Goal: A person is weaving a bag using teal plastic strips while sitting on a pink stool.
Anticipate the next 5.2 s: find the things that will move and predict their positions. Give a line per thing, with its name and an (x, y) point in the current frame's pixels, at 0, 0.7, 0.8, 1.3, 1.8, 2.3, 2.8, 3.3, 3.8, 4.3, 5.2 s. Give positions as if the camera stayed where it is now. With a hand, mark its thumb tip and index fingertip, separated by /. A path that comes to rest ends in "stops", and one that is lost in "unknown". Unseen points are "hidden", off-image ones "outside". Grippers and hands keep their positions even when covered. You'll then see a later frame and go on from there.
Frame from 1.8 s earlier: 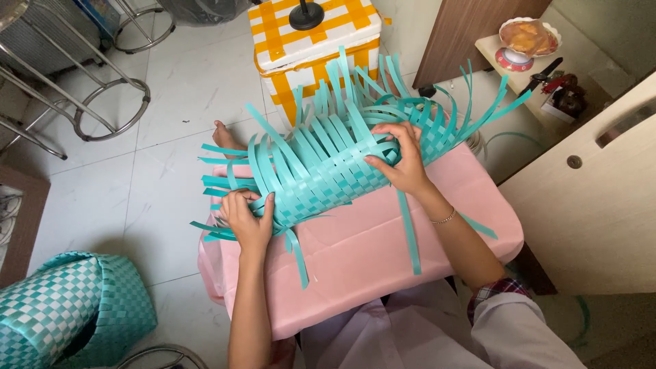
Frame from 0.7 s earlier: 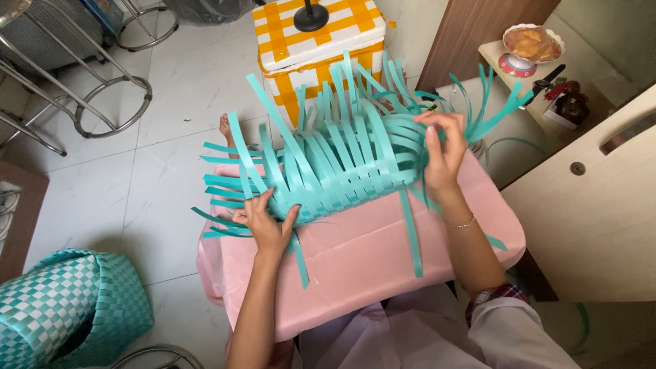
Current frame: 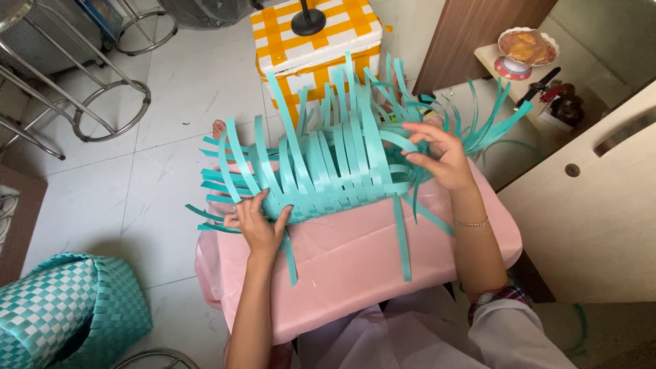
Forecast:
partly woven teal plastic strip bag: (336, 166) (333, 170) (334, 169) (334, 169) (336, 170) (338, 172) (335, 175) (335, 176) (336, 177) (341, 178) (346, 180)
left hand: (291, 205)/(264, 190) (290, 205)/(265, 189) (289, 204)/(266, 188) (293, 205)/(274, 191) (297, 206)/(280, 192) (297, 207)/(281, 194) (293, 211)/(269, 197) (283, 212)/(264, 199) (277, 220)/(265, 198) (378, 217)/(376, 205) (398, 189)/(383, 189)
right hand: (402, 157)/(402, 128) (451, 169)/(436, 163) (451, 165)/(443, 160) (385, 152)/(386, 150) (383, 156)/(385, 156) (397, 163)/(401, 151) (397, 166)/(404, 155) (399, 175)/(402, 170) (390, 195)/(391, 185) (396, 197)/(400, 185) (412, 190)/(415, 177)

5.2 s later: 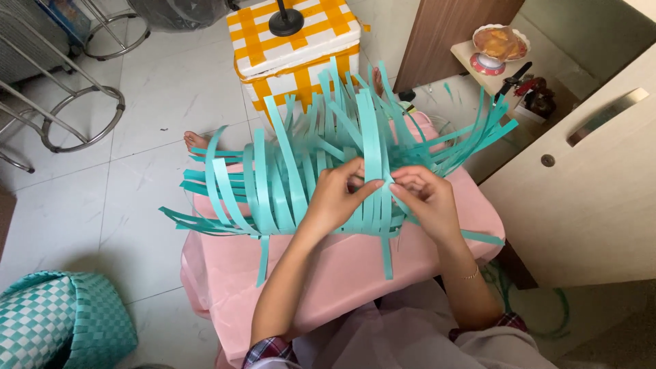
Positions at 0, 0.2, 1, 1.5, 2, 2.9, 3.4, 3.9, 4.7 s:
left hand: (378, 186)/(363, 186) (366, 168)/(354, 170) (367, 167)/(356, 142) (350, 156)/(325, 117) (350, 164)/(358, 152) (358, 175)/(351, 166) (360, 179)/(361, 169) (353, 187)/(331, 133) (353, 169)/(316, 130)
right hand: (392, 187)/(394, 173) (378, 168)/(378, 152) (374, 171)/(375, 160) (383, 183)/(384, 172) (369, 171)/(364, 155) (380, 158)/(376, 146) (356, 191)/(361, 164) (371, 172)/(373, 156) (361, 190)/(361, 169)

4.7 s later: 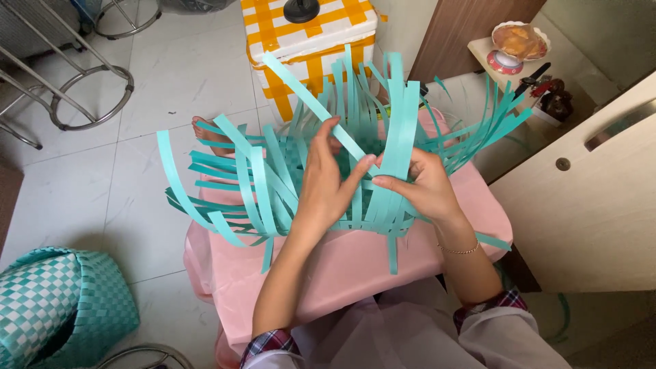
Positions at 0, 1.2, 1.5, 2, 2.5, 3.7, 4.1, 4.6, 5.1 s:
left hand: (372, 160)/(336, 118) (348, 168)/(324, 142) (344, 168)/(328, 150) (350, 183)/(337, 177) (360, 176)/(364, 160) (333, 191)/(330, 152) (336, 188)/(337, 183) (331, 190)/(337, 181) (337, 212)/(331, 199)
right hand: (376, 182)/(378, 160) (375, 175)/(376, 165) (372, 181)/(371, 166) (372, 171)/(375, 158) (365, 192)/(363, 185) (379, 156)/(383, 150) (394, 151)/(439, 121) (343, 206)/(341, 194) (359, 182)/(357, 175)

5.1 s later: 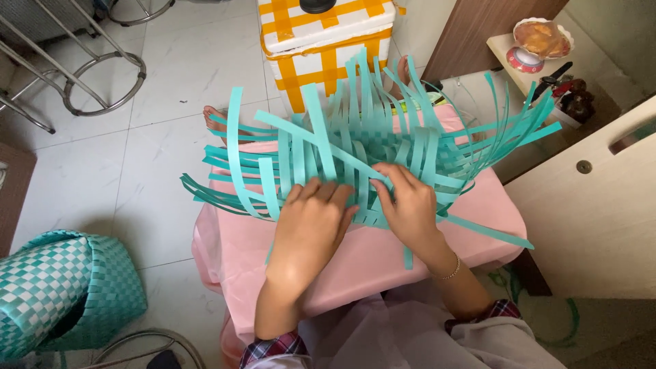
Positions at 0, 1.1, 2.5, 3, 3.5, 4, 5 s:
left hand: (353, 208)/(347, 195) (350, 198)/(350, 198) (338, 175)/(332, 168) (358, 177)/(354, 171) (355, 188)/(353, 180) (345, 188)/(343, 195) (354, 172)/(360, 181)
right hand: (375, 179)/(374, 171) (387, 164)/(388, 155) (379, 170)/(388, 179) (376, 168)/(389, 176) (373, 157)/(386, 173) (385, 157)/(390, 158) (377, 169)/(378, 180)

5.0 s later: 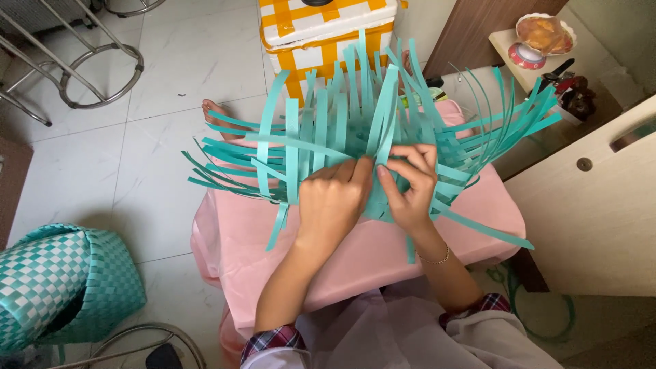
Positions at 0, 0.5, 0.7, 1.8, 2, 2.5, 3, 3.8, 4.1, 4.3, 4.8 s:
left hand: (356, 166)/(362, 176) (358, 163)/(358, 167) (343, 157)/(341, 158) (332, 206)/(326, 206) (328, 185)/(321, 179) (343, 173)/(332, 175) (342, 176)/(333, 172) (335, 179)/(326, 181) (337, 184)/(347, 178) (335, 179)/(347, 175) (330, 167)/(332, 163)
right hand: (379, 164)/(380, 174) (370, 165)/(373, 175) (373, 160)/(372, 158) (359, 152)/(370, 166) (362, 154)/(371, 166) (361, 161)/(368, 174) (361, 158)/(370, 170) (358, 158)/(372, 162) (359, 155)/(373, 157) (354, 156)/(363, 154) (356, 158)/(352, 160)

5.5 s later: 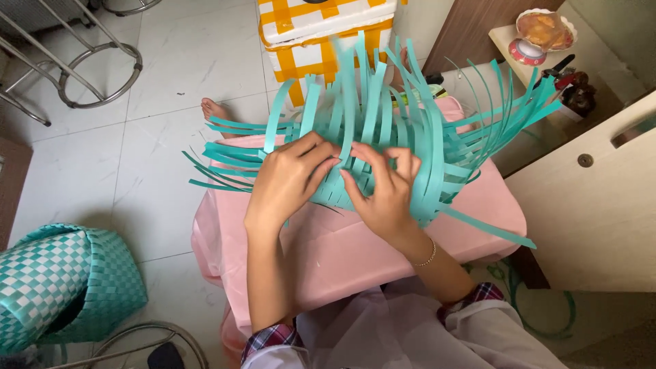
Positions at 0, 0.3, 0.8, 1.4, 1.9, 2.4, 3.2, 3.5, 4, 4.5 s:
partly woven teal plastic strip bag: (362, 156) (362, 156) (372, 157) (377, 154) (379, 155) (380, 155) (379, 154) (379, 154) (379, 154) (373, 154)
left hand: (334, 157)/(335, 162) (333, 156)/(333, 163) (318, 179)/(310, 158) (338, 156)/(336, 131) (342, 159)/(348, 138) (347, 150)/(333, 122) (339, 164)/(337, 158) (345, 165)/(343, 155) (349, 136)/(332, 129) (344, 142)/(348, 132)
right hand: (344, 168)/(354, 144) (335, 176)/(343, 164) (338, 161)/(347, 142) (358, 152)/(371, 137) (367, 148)/(377, 135) (364, 151)/(375, 136) (367, 150)/(379, 125) (365, 150)/(374, 139) (363, 153)/(373, 145) (348, 168)/(354, 161)

